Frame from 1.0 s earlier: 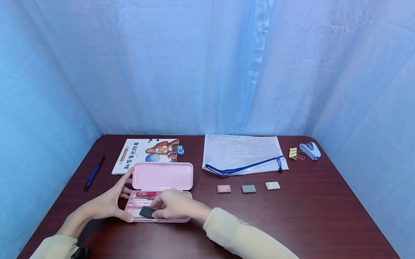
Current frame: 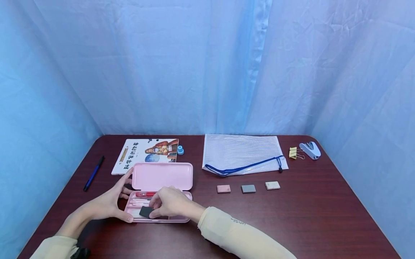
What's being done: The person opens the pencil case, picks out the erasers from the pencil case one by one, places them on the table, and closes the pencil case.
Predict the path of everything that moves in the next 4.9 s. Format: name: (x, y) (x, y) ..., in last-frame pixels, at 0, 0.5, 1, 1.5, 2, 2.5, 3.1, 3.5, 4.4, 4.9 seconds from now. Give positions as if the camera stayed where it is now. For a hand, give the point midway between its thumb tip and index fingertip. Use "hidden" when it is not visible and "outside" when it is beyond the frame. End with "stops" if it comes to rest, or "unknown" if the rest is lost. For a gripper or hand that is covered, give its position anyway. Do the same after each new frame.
black eraser: (147, 212) (147, 211) (151, 212) (172, 200) (206, 191) (220, 200) (224, 202) stops
right hand: (154, 211) (154, 212) (158, 209) (178, 196) (212, 189) (226, 196) (229, 197) (230, 197) (230, 198) (229, 190)

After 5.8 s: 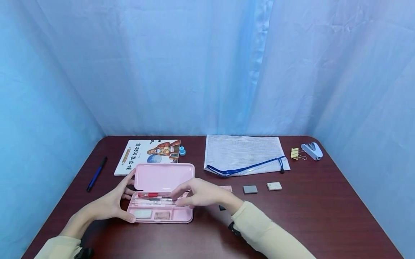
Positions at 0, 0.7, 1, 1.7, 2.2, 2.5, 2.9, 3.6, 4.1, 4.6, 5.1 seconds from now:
pink eraser: (162, 215) (162, 215) (162, 215) (161, 215) (160, 215) (160, 215) (160, 215) (160, 214) (164, 213) (168, 208) (185, 200)
right hand: (178, 200) (165, 213) (165, 212) (165, 211) (165, 212) (166, 217) (167, 216) (167, 215) (168, 209) (172, 207) (190, 198)

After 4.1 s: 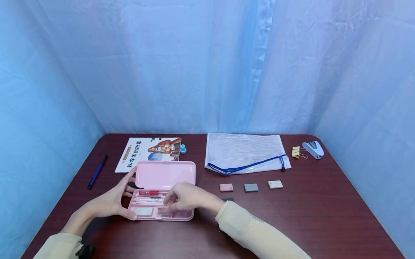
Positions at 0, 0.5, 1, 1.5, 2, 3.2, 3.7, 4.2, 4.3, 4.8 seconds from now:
pink eraser: (165, 211) (169, 206) (186, 199) (215, 194) (235, 196) (255, 202) stops
right hand: (169, 207) (173, 205) (191, 196) (220, 192) (240, 193) (259, 196) (261, 190) (250, 189) (245, 190) (218, 191)

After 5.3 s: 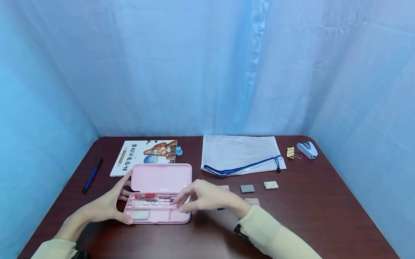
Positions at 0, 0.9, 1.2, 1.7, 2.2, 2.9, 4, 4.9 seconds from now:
right hand: (182, 206) (154, 215) (151, 217) (147, 217) (146, 217) (145, 214) (145, 218) (146, 214)

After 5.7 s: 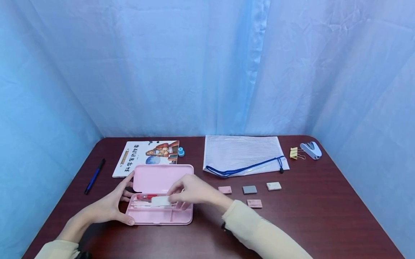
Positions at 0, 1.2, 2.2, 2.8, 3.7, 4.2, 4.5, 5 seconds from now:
white eraser: (161, 201) (271, 197) (277, 200) stops
right hand: (172, 199) (279, 193) (284, 192) (283, 185) (211, 169) (192, 175) (192, 176) (193, 179)

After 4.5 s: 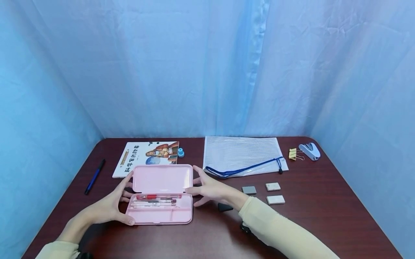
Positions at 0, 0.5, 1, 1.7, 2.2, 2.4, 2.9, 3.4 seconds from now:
pink pencil case: (161, 194) (161, 195) (161, 194) (159, 204) stops
right hand: (192, 176) (192, 179) (193, 176) (191, 184) (190, 196) stops

